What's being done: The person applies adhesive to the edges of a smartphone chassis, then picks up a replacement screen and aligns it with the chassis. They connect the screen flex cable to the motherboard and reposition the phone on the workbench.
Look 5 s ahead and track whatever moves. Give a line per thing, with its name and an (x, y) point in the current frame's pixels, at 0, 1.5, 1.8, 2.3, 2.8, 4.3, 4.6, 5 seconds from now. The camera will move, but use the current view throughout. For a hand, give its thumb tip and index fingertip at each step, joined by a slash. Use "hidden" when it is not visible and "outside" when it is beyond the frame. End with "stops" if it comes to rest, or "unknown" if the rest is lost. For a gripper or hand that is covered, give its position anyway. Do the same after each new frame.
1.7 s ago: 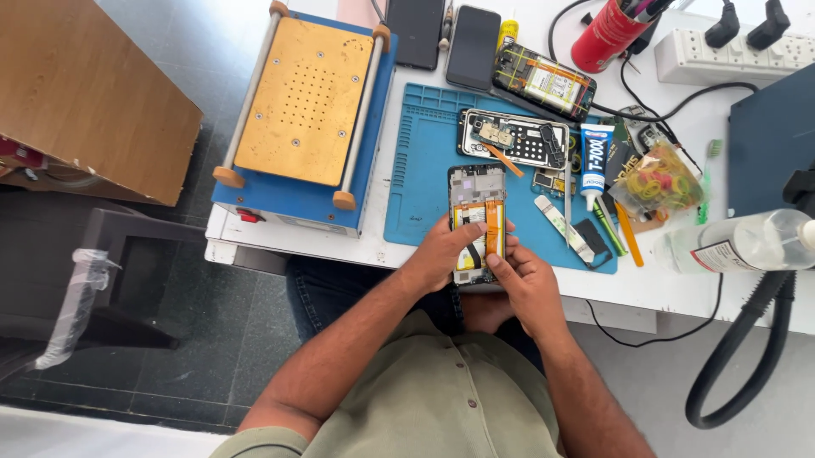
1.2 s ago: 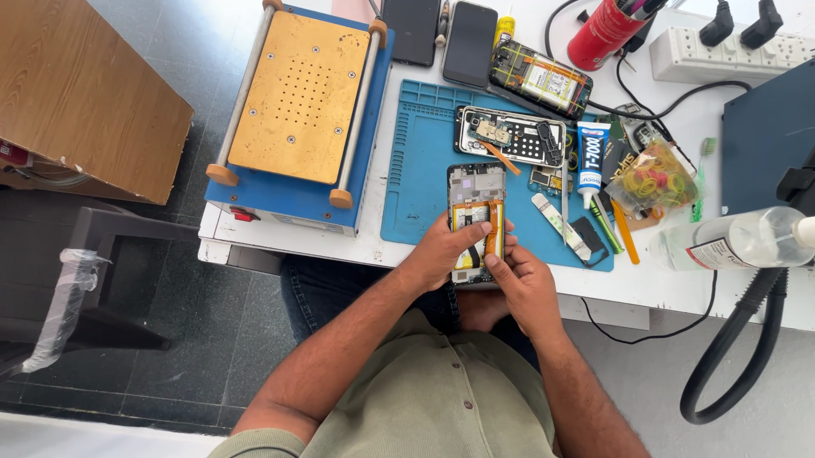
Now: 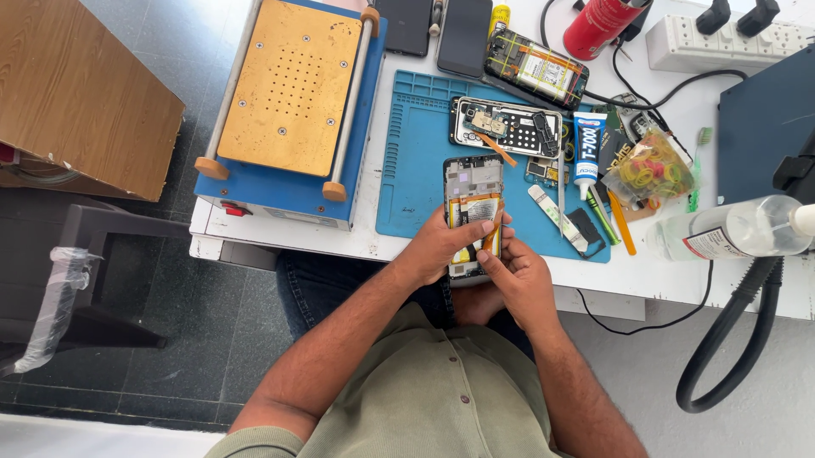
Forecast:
open smartphone chassis with orange flex cable: (474, 219) (472, 220) (471, 220) (468, 219) (467, 220) (454, 207) stops
left hand: (488, 222)/(496, 201) (483, 220)/(495, 207) (484, 220)/(496, 207) (482, 219)/(493, 198) (481, 218)/(493, 197) (461, 200)/(477, 189) stops
right hand: (484, 253)/(482, 249) (481, 257)/(479, 251) (478, 258)/(477, 251) (476, 258)/(476, 252) (475, 265)/(476, 251) (497, 241)/(495, 238) (489, 251)/(492, 243) (472, 277)/(487, 248)

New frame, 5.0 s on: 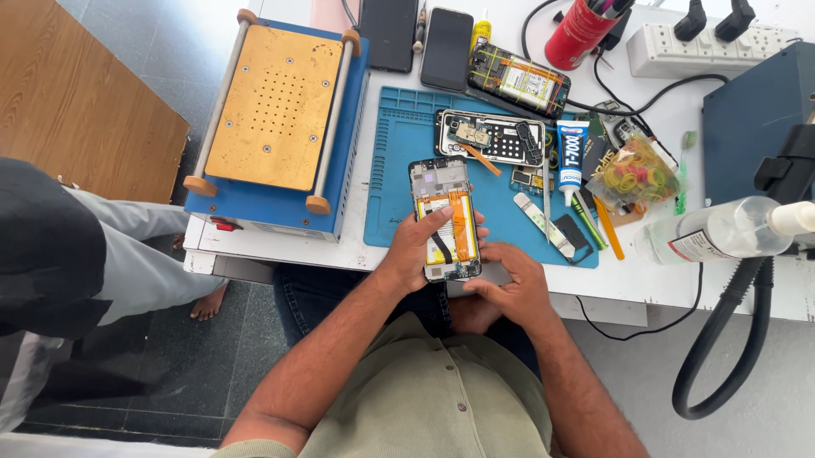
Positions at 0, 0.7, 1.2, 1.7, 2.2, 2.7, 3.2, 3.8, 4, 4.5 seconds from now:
left hand: (448, 208)/(468, 200) (406, 189)/(467, 190) (423, 195)/(470, 202) (453, 214)/(475, 211) (436, 199)/(477, 207) (438, 202)/(465, 202) (431, 204)/(458, 200) (450, 214)/(467, 203) (453, 216)/(469, 205) (463, 222)/(476, 212)
right hand: (465, 285)/(480, 256) (459, 282)/(478, 263) (460, 287)/(476, 266) (509, 239)/(504, 231) (574, 222)/(554, 215) (605, 183)/(605, 181) (553, 175)/(555, 171) (563, 165)/(568, 160) (569, 159)/(574, 154) (575, 157)/(571, 154)

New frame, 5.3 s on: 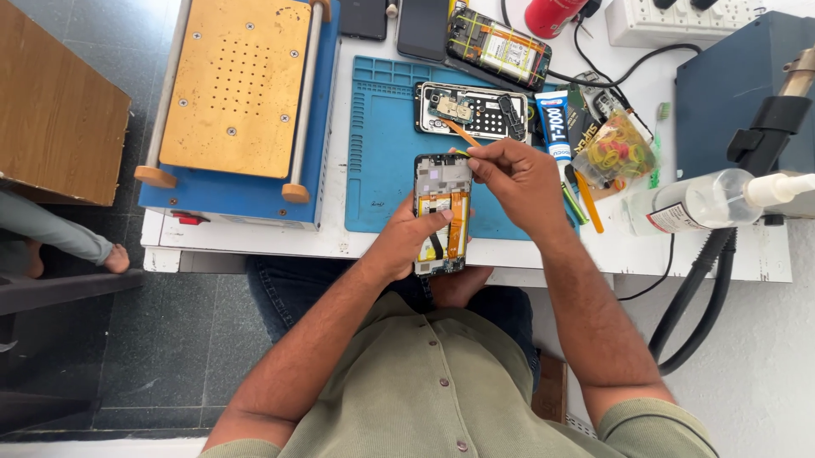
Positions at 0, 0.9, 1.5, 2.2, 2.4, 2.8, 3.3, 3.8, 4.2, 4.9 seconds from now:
open smartphone chassis with orange flex cable: (442, 214) (434, 216) (425, 210) (421, 205) (421, 205) (424, 206) (429, 209) (441, 214) (441, 216) (431, 208)
yellow rubber band: (460, 154) (455, 158) (454, 184) (455, 227) (456, 228) (452, 241) (455, 208) (463, 211) (463, 212) hidden
left hand: (449, 212)/(453, 189) (440, 202)/(452, 182) (425, 194)/(435, 161) (417, 190)/(421, 152) (417, 188)/(422, 152) (418, 189)/(424, 153) (431, 188)/(435, 159) (443, 197)/(452, 170) (445, 200)/(451, 166) (434, 196)/(435, 146)
right hand: (473, 162)/(470, 153) (462, 166)/(462, 160) (467, 203)/(468, 200) (479, 277)/(475, 276) (481, 279)/(478, 275) (465, 295)/(462, 284) (482, 292)/(473, 268) (486, 292)/(460, 240) (494, 293)/(488, 229) (492, 249)/(498, 213)

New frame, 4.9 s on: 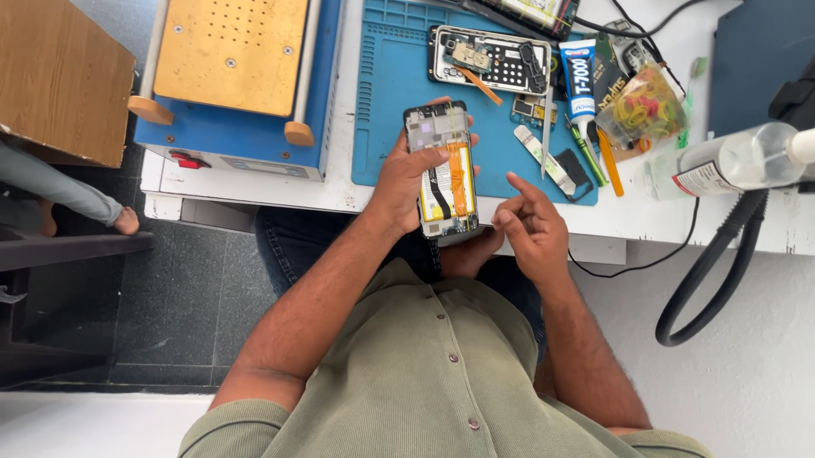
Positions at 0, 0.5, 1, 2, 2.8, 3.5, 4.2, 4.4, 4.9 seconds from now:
open smartphone chassis with orange flex cable: (442, 169) (449, 149) (447, 164) (475, 58) (558, 29) (544, 64) (535, 26) (508, 3) outside
left hand: (446, 155)/(448, 103) (447, 136)/(449, 87) (450, 148)/(456, 97) (474, 36)/(490, 4) outside (523, 28)/(558, 69) (521, 16)/(548, 25) outside/(527, 1) outside
right hand: (503, 214)/(511, 177) (506, 204)/(517, 166) (487, 220)/(499, 184) (560, 17)/outside (612, 22)/outside (585, 21)/outside (584, 25)/outside (568, 22)/outside (514, 72)/(514, 61)

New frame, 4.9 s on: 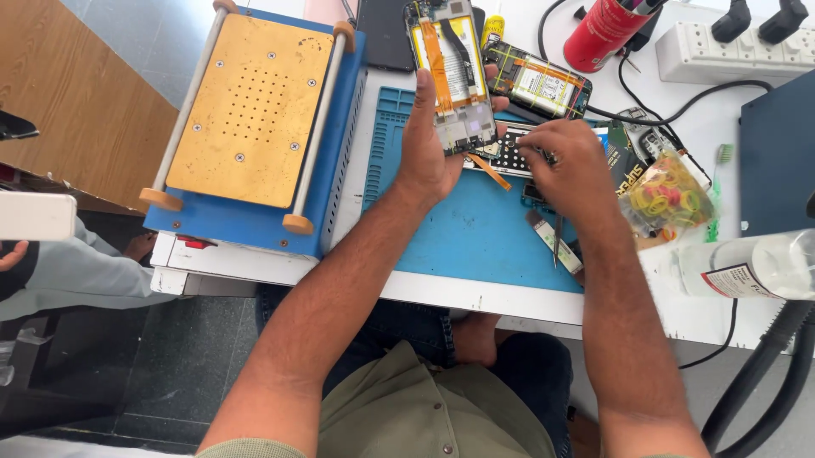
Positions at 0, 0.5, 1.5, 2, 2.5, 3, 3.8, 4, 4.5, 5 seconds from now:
open smartphone chassis with orange flex cable: (451, 74) (490, 79) (471, 93) (478, 93) (508, 111) (521, 132) (542, 149) (531, 164) (507, 175) (498, 182)
yellow rubber band: hidden hidden hidden hidden hidden (601, 116) (600, 95) (597, 101) (562, 109) (541, 123)
left hand: (418, 77)/(469, 57) (466, 73)/(508, 65) (445, 89)/(488, 79) (455, 88)/(498, 78) (481, 92)/(536, 92) (528, 133)/(530, 114) (544, 162)/(548, 140) (534, 148)/(543, 145) (528, 148)/(525, 134) (518, 156)/(517, 142)
right hand: (529, 151)/(528, 141) (617, 141)/(624, 135) (664, 123)/(663, 113) (632, 224)/(641, 216) (573, 151)/(566, 148) (606, 121)/(605, 116) (599, 102)/(604, 99) (588, 111)/(598, 105) (563, 116)/(567, 114) (543, 129)/(550, 122)

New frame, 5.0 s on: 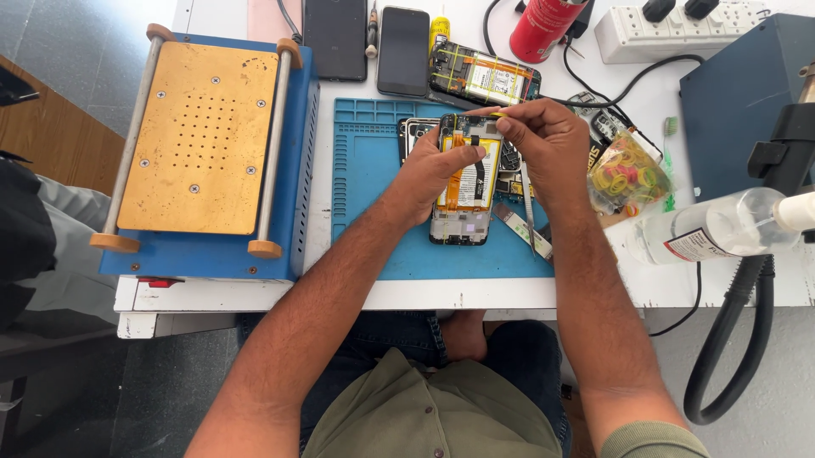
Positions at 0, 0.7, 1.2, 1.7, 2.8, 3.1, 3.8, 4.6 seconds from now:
open smartphone chassis with orange flex cable: (466, 178) (466, 170) (435, 136) (424, 132) (423, 131) (419, 131) (426, 140) (427, 130)
yellow rubber band: (499, 116) (481, 130) (483, 140) (478, 156) (469, 179) (457, 166) (447, 149) hidden
left hand: (481, 151)/(479, 137) (479, 138)/(485, 105) (431, 99)/(426, 59) (414, 95)/(406, 57) (414, 94)/(404, 57) (408, 94)/(399, 57) (424, 105)/(417, 65) (412, 100)/(395, 67)
right hand: (501, 122)/(507, 114) (491, 131)/(503, 130) (501, 169)/(504, 171) (497, 190)/(494, 190) (491, 208)/(479, 204) (493, 205)/(480, 199) (485, 192)/(464, 149) (474, 177)/(464, 141)

